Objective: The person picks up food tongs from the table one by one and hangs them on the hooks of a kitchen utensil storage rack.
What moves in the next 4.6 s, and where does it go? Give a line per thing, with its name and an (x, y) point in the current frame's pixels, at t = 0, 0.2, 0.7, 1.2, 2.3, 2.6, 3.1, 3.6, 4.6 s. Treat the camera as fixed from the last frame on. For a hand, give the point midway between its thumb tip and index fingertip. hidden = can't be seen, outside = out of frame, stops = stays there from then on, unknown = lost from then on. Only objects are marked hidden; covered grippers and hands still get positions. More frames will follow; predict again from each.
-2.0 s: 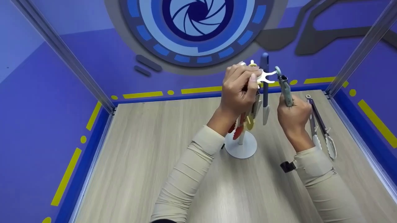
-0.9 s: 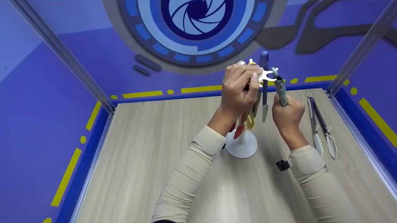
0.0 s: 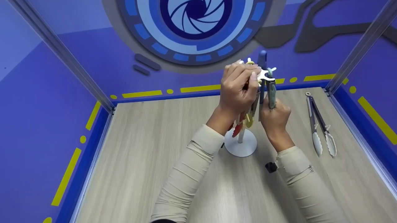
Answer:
green-handled tongs: (272, 100) (271, 101) (269, 102) (267, 99) (267, 99) (268, 100) (270, 101) (267, 101) (264, 101)
right hand: (269, 106) (268, 106) (264, 105) (261, 105) (257, 107) (259, 105) (262, 107) (263, 111) (312, 114)

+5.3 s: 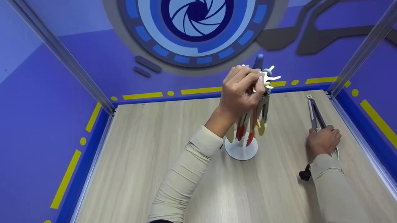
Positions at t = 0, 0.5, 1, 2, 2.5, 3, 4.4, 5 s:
grey tongs with white tips: (320, 125) (319, 125) (319, 125) (320, 126) (318, 125) (315, 122) (291, 107) (290, 112)
right hand: (322, 131) (321, 131) (321, 132) (321, 132) (321, 130) (317, 130) (290, 117) (290, 123)

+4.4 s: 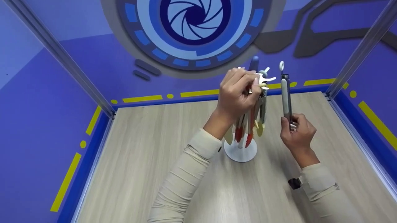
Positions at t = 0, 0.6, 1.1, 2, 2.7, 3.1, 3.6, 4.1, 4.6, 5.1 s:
grey tongs with white tips: (288, 108) (287, 113) (285, 114) (280, 114) (276, 114) (274, 114) (269, 114) (268, 113) (266, 113) (264, 112)
right hand: (288, 119) (287, 124) (286, 125) (280, 126) (275, 124) (272, 125) (267, 124) stops

